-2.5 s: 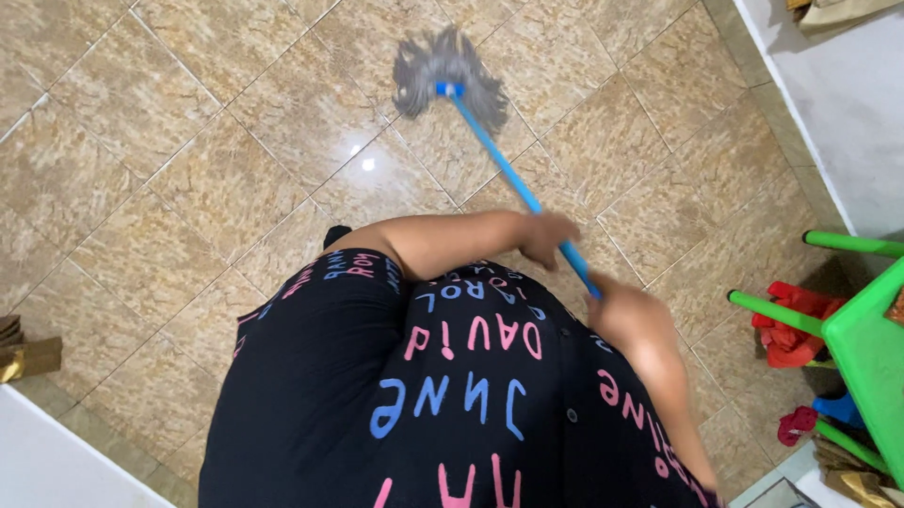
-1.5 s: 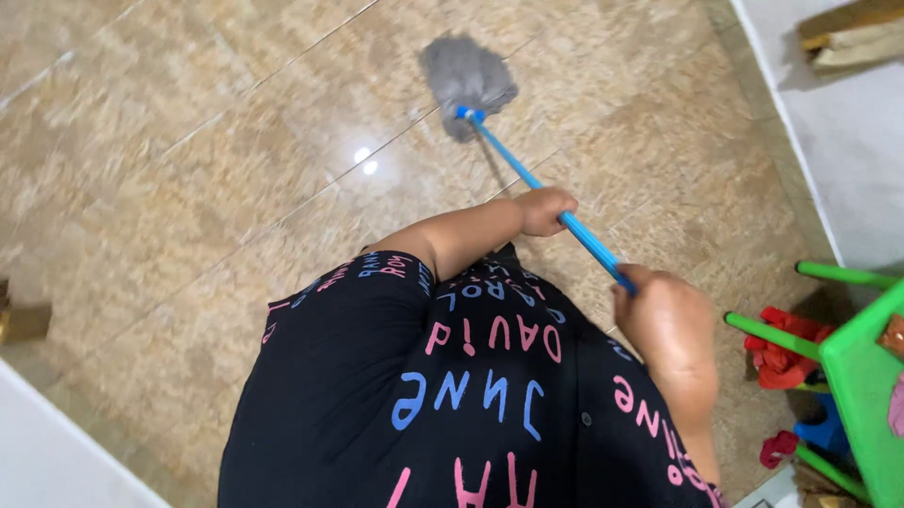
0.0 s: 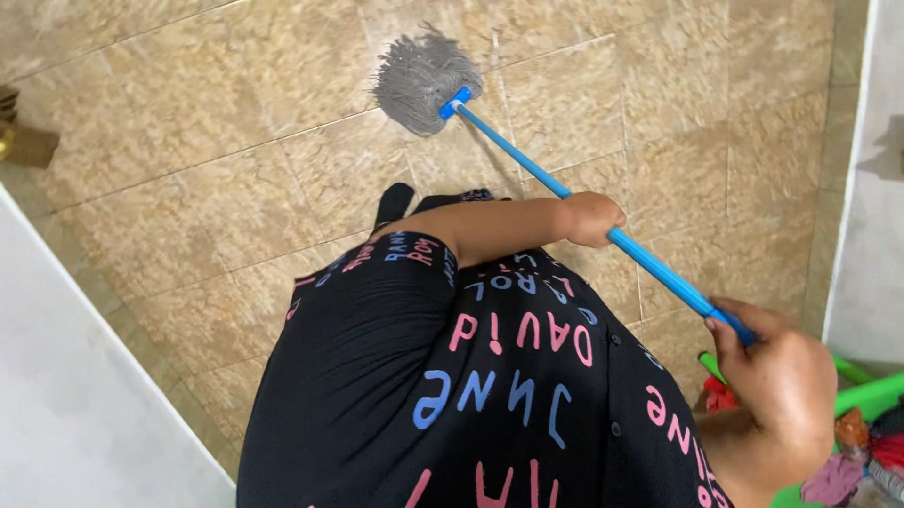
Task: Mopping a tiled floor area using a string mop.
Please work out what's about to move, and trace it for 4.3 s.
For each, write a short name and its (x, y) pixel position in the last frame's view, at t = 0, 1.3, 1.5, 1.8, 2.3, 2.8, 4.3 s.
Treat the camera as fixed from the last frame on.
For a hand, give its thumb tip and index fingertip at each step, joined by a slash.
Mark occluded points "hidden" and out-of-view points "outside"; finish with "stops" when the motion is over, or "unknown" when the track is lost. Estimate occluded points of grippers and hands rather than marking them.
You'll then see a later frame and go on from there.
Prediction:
string mop with blue handle: (530, 165) (774, 21) outside outside outside outside outside
left hand: (607, 239)/(602, 235) (760, 148)/(755, 135) (735, 113)/(729, 107) outside (673, 60)/outside (776, 74)/(759, 60) outside
right hand: (707, 320)/(718, 302) (854, 175)/(866, 153) (866, 133)/(869, 111) outside (739, 37)/(738, 11) (886, 49)/(883, 24) outside

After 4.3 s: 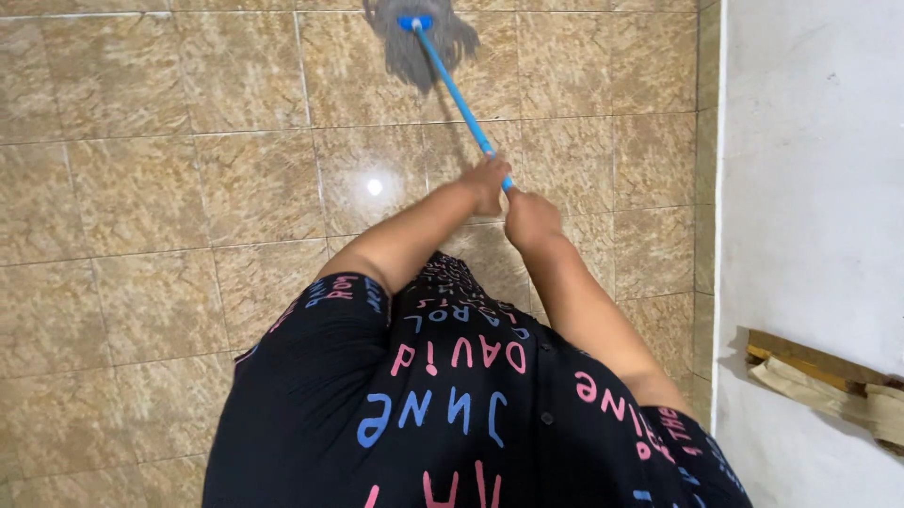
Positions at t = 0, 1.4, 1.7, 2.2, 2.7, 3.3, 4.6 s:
string mop with blue handle: (456, 96) (421, 170) (489, 191) (665, 293) (659, 185) (671, 220) (708, 183)
left hand: (498, 215)/(507, 166) (489, 260)/(483, 252) (552, 272)/(545, 267) (675, 392)/(667, 381) (652, 269)/(652, 251) (705, 324)/(695, 317) (718, 296)/(716, 292)
right hand: (516, 207)/(510, 196) (528, 304)/(525, 276) (627, 320)/(612, 295) (754, 458)/(755, 436) (694, 309)/(688, 293) (812, 362)/(810, 349) (816, 339)/(807, 324)

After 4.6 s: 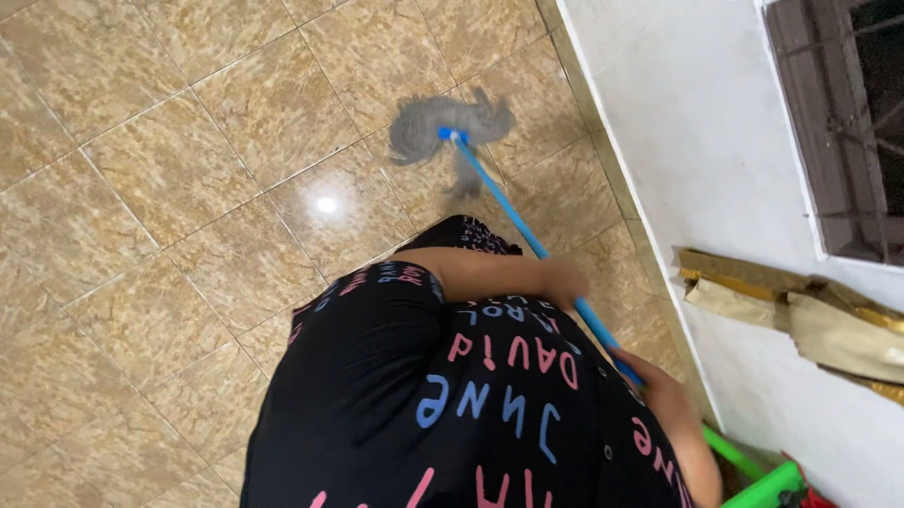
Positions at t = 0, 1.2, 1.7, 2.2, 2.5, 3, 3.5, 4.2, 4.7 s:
string mop with blue handle: (503, 202) (435, 292) (421, 312) (444, 135) (432, 229) (399, 210) (395, 156) (389, 175) (395, 157)
left hand: (565, 306)/(565, 299) (474, 433)/(465, 401) (414, 457)/(403, 444) (442, 275)/(427, 247) (463, 395)/(445, 369) (439, 337)/(419, 322) (433, 291)/(413, 273) (460, 286)/(437, 274) (457, 292)/(437, 272)
right hand: (619, 374)/(617, 350) (462, 334)/(429, 334) (414, 353)/(406, 354) (436, 190)/(433, 192) (433, 288)/(431, 290) (403, 256)/(401, 259) (404, 214)/(391, 217) (413, 230)/(399, 232) (430, 229)/(409, 234)

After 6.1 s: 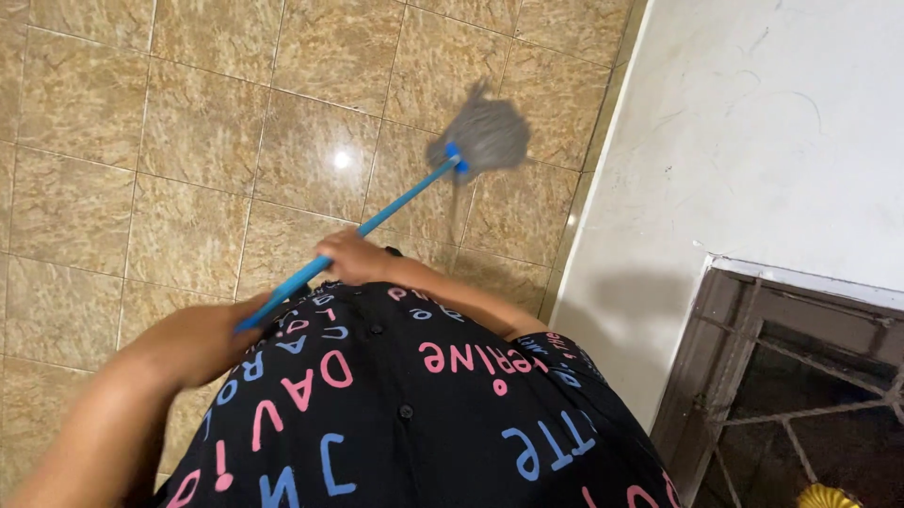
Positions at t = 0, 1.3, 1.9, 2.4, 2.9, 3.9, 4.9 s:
string mop with blue handle: (397, 203) (264, 255) (305, 217) (244, 324) (385, 245) (417, 306) (396, 356)
left hand: (258, 337)/(276, 292) (102, 427)/(120, 381) (243, 330)/(255, 300) (107, 482)/(124, 447) (306, 347)/(324, 318) (299, 396)/(307, 373) (284, 464)/(290, 441)
right hand: (335, 254)/(326, 256) (222, 316)/(216, 309) (273, 282)/(274, 264) (212, 388)/(210, 372) (334, 297)/(340, 271) (357, 309)/(361, 305) (341, 346)/(347, 342)

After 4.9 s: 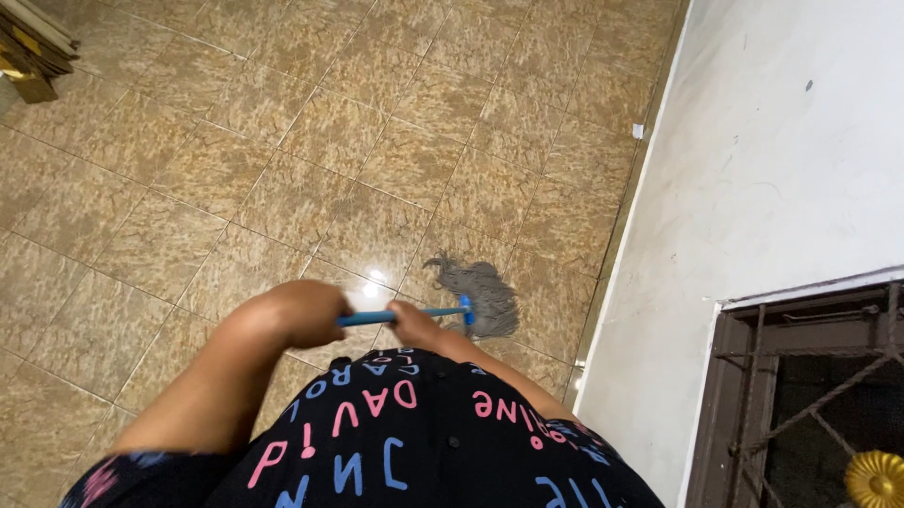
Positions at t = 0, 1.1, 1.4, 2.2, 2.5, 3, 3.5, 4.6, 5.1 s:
string mop with blue handle: (438, 312) (412, 313) (474, 283) (433, 300) (452, 287) (462, 277) (297, 289) (242, 289) (343, 203)
left hand: (343, 333)/(347, 329) (323, 365)/(327, 352) (399, 308)/(402, 312) (336, 348)/(347, 333) (370, 327)/(385, 315) (363, 332)/(392, 313) (183, 366)/(201, 350) (161, 387)/(175, 370) (301, 294)/(313, 277)
right hand: (383, 323)/(388, 322) (374, 340)/(367, 335) (439, 295)/(443, 283) (377, 331)/(377, 327) (410, 306)/(407, 295) (425, 304)/(418, 297) (267, 340)/(264, 337) (246, 352)/(234, 354) (334, 265)/(330, 256)

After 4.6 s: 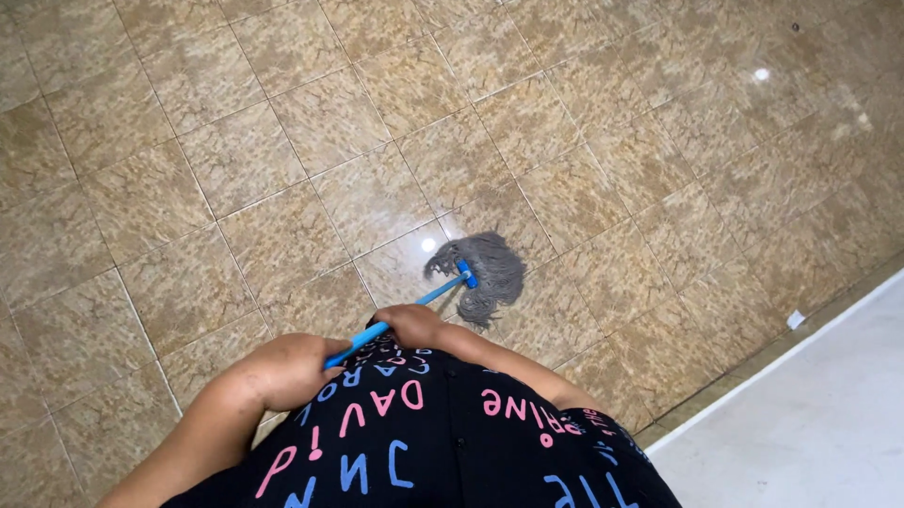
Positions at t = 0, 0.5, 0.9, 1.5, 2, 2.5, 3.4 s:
string mop with blue handle: (429, 296) (533, 246) (478, 275) (545, 266) (506, 301) (530, 308) (588, 396)
left hand: (348, 373)/(354, 349) (453, 310)/(467, 297) (369, 351)/(382, 326) (462, 329)/(477, 310) (383, 387)/(401, 357) (438, 376)/(451, 354) (550, 492)/(575, 482)
right hand: (387, 337)/(377, 330) (479, 284)/(480, 271) (406, 326)/(405, 318) (477, 308)/(478, 293) (410, 355)/(407, 350) (458, 342)/(454, 336) outside

